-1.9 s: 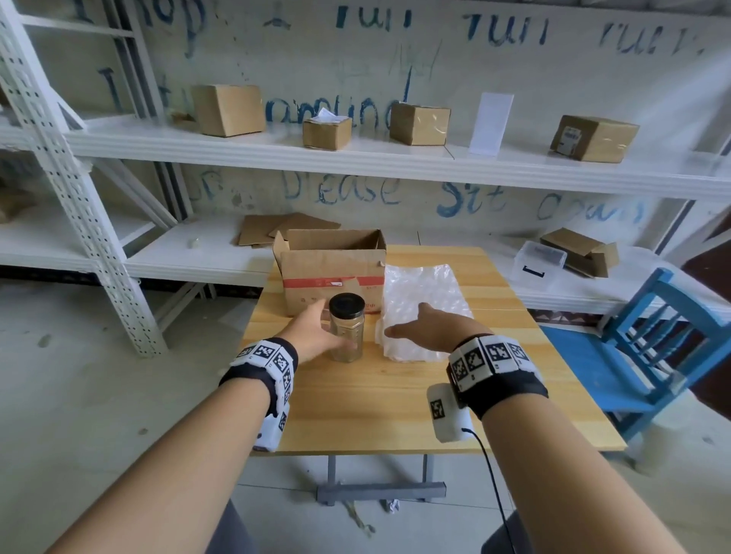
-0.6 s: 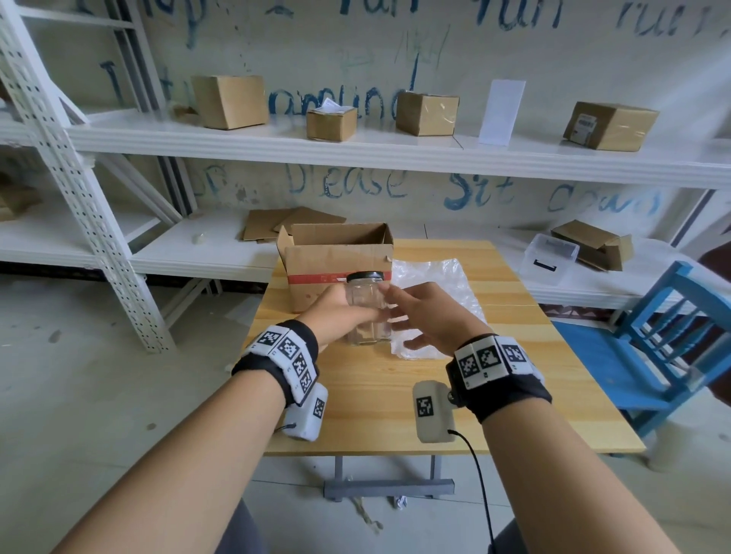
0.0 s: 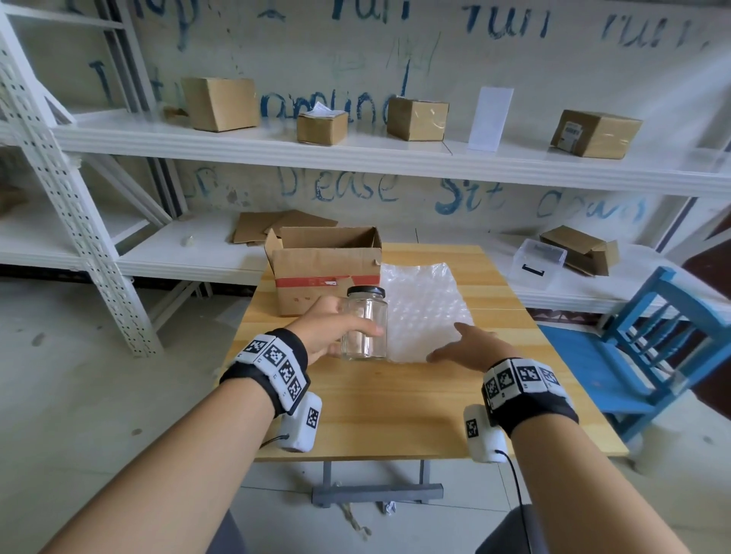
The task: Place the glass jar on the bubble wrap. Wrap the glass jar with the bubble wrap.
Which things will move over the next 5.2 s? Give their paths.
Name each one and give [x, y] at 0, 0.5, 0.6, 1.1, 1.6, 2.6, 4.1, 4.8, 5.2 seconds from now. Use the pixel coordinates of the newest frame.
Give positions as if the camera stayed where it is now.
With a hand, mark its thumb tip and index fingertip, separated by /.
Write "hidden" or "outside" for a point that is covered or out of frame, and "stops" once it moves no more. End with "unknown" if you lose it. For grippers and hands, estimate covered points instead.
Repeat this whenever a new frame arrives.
glass jar with black lid: [365, 323] [366, 338] [368, 341] [376, 338] [377, 334] [364, 336] [357, 311] [343, 305] [382, 308]
bubble wrap sheet: [424, 311] [424, 311] [424, 311] [424, 311] [424, 311] [431, 305] [468, 313] [493, 320] [459, 337]
left hand: [383, 332]/[377, 314] [392, 349]/[368, 325] [393, 352]/[371, 327] [399, 350]/[379, 326] [397, 344]/[380, 323] [389, 342]/[362, 322] [374, 310]/[372, 310] [364, 301]/[353, 301] [404, 302]/[387, 305]
right hand: [424, 359]/[458, 326] [430, 376]/[453, 331] [431, 377]/[453, 333] [430, 382]/[453, 336] [431, 386]/[454, 338] [458, 342]/[476, 366] [500, 360]/[491, 354] [508, 360]/[479, 319] [465, 378]/[443, 339]

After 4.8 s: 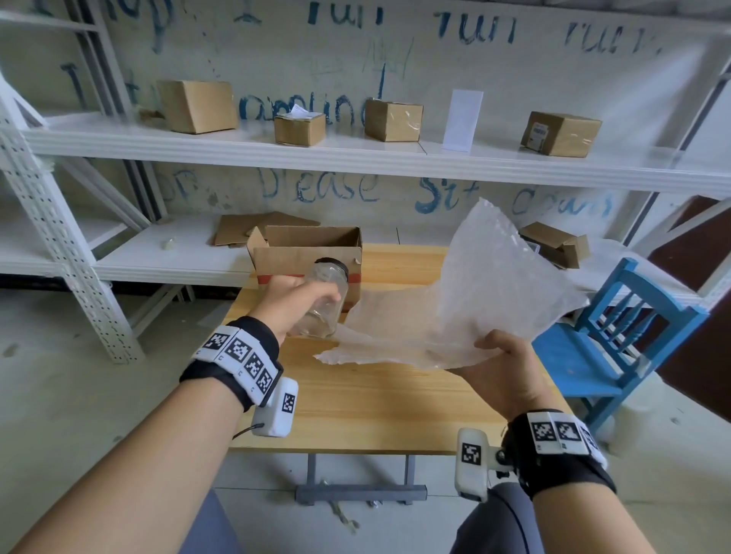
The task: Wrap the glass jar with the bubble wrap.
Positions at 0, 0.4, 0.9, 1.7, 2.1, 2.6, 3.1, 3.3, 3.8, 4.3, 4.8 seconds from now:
glass jar with black lid: [322, 298] [359, 300] [395, 318] [428, 344] [429, 362] [430, 362] hidden hidden hidden hidden hidden
bubble wrap sheet: [463, 306] [432, 324] [432, 363] [413, 375] [412, 377] [406, 364] [404, 369] [403, 368] [392, 357] [392, 354] [386, 343]
left hand: [341, 293]/[331, 295] [379, 293]/[364, 297] [415, 312]/[400, 312] [455, 341]/[422, 318] [459, 357]/[428, 340] [445, 370]/[432, 368] [439, 355]/[414, 368] [429, 358]/[408, 373] [445, 378]/[429, 363] [414, 362]/[407, 364] [426, 395]/[412, 370]
right hand: [477, 344]/[450, 307] [438, 362]/[418, 327] [442, 392]/[431, 386] [450, 315]/[411, 327] [454, 316]/[415, 333] [453, 320]/[418, 345] [434, 342]/[430, 358] [432, 344]/[434, 360] [415, 344]/[433, 357] [410, 344]/[434, 350] [405, 338]/[441, 339]

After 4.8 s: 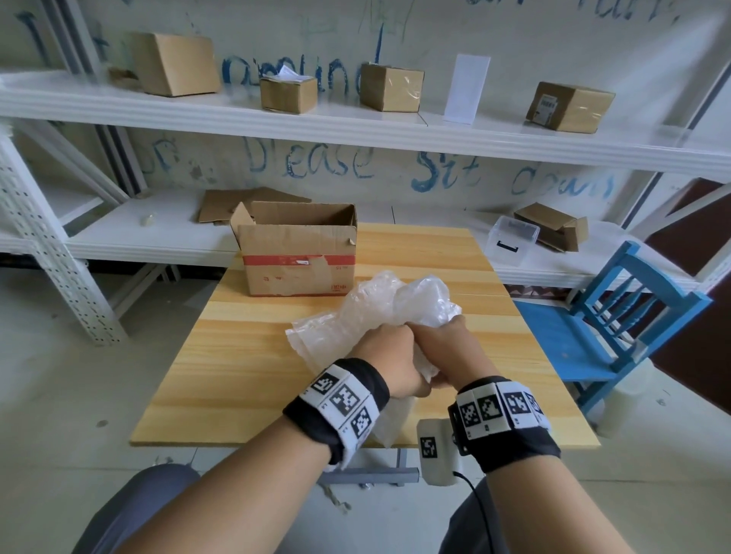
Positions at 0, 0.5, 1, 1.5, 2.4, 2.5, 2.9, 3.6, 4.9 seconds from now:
bubble wrap sheet: [383, 331] [386, 352] [386, 354] [384, 336] [386, 307] [385, 305] [383, 306] [399, 311] [393, 319]
left hand: [425, 387]/[411, 360] [417, 345]/[398, 347] [399, 339]/[401, 351] [414, 336]/[388, 321] [416, 316]/[390, 301] [413, 315]/[392, 300] [410, 316]/[397, 310] [428, 314]/[421, 317] [419, 318]/[421, 317]
right hand: [404, 326]/[441, 326] [412, 324]/[421, 337] [397, 319]/[398, 342] [407, 307]/[393, 333] [400, 286]/[370, 293] [398, 284]/[370, 289] [396, 286]/[366, 294] [430, 291]/[393, 300] [426, 298]/[378, 311]

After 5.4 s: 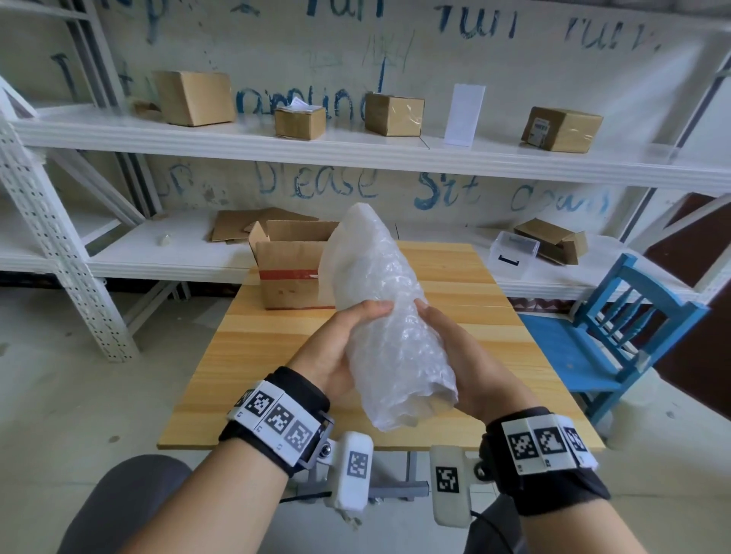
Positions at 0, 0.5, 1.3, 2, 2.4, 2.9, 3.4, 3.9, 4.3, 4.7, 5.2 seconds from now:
bubble wrap sheet: [385, 319] [374, 317] [362, 304] [381, 323] [379, 320] [372, 323] [364, 302] [356, 295] [359, 293] [364, 290] [356, 293]
left hand: [392, 308]/[407, 307] [385, 316]/[389, 310] [372, 300]/[377, 292] [361, 287]/[396, 301] [372, 304]/[386, 302] [383, 321]/[372, 308] [377, 308]/[374, 290] [361, 314]/[365, 291] [361, 309]/[364, 290] [358, 298]/[366, 293] [364, 298]/[364, 299]
right hand: [417, 303]/[384, 314] [426, 309]/[432, 311] [427, 294]/[484, 273] [391, 308]/[381, 292] [400, 305]/[381, 315] [388, 308]/[372, 319] [385, 293]/[369, 299] [378, 308]/[363, 285] [371, 329]/[367, 289] [373, 320]/[372, 289] [362, 327]/[365, 286]

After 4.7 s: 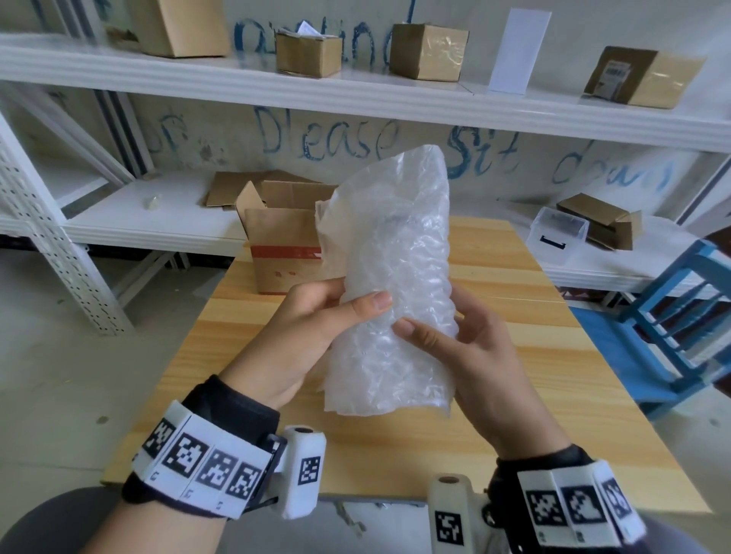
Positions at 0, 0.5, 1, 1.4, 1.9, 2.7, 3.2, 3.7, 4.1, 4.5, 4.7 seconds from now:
glass jar with black lid: hidden hidden hidden hidden [365, 311] [337, 308] [336, 307] [351, 308] [362, 310] [365, 311] [369, 313]
bubble wrap sheet: [391, 283] [380, 288] [371, 294] [357, 287] [368, 303] [386, 294] [346, 285] [354, 305] [362, 302] [363, 307] [368, 310]
left hand: [383, 296]/[393, 287] [393, 297]/[389, 295] [401, 298]/[381, 291] [387, 287]/[382, 272] [383, 314]/[406, 283] [364, 311]/[362, 275] [365, 301]/[356, 263] [384, 308]/[387, 276] [391, 312]/[393, 279] [386, 301]/[399, 286] [388, 304]/[407, 291]
right hand: [404, 329]/[401, 282] [387, 339]/[392, 277] [374, 328]/[404, 248] [375, 334]/[405, 242] [467, 269]/[429, 234] [456, 296]/[452, 266] [344, 328]/[392, 223] [338, 322]/[402, 237] [350, 337]/[360, 280] [360, 330]/[361, 287] [359, 335]/[368, 299]

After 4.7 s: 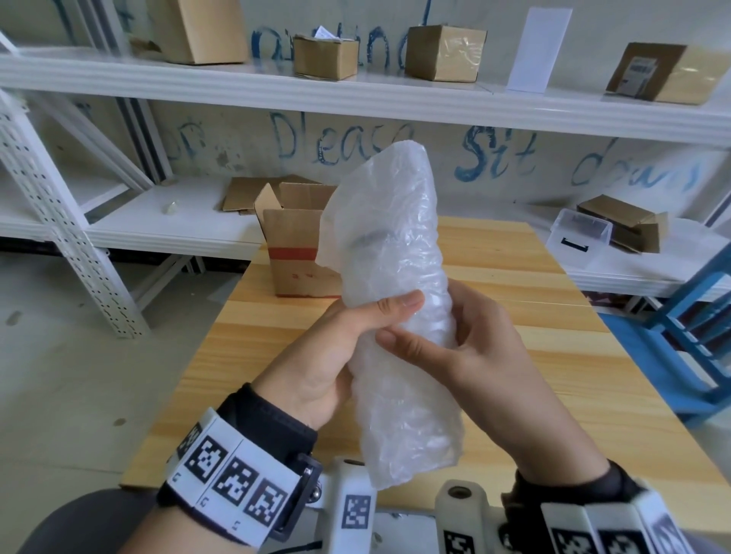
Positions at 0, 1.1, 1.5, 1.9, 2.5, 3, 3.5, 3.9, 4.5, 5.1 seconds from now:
glass jar with black lid: [394, 314] [420, 322] [448, 306] [432, 308] [433, 302] [429, 323] [436, 339] [443, 334] [443, 325] [418, 342]
bubble wrap sheet: [393, 311] [421, 304] [436, 306] [426, 304] [430, 286] [426, 318] [434, 334] [444, 328] [445, 326] [416, 345]
left hand: [415, 304]/[432, 292] [429, 338]/[428, 286] [429, 332]/[421, 297] [453, 342]/[448, 306] [447, 375]/[441, 311] [457, 363]/[455, 321] [460, 357]/[459, 316] [465, 350]/[462, 314] [463, 365]/[447, 341] [435, 343]/[420, 331]
right hand: [385, 337]/[393, 300] [410, 334]/[404, 306] [454, 317]/[467, 308] [432, 308]/[438, 249] [424, 317]/[444, 244] [422, 338]/[439, 289] [434, 311]/[405, 301] [446, 299]/[427, 282] [454, 290]/[439, 277] [422, 311]/[400, 295]

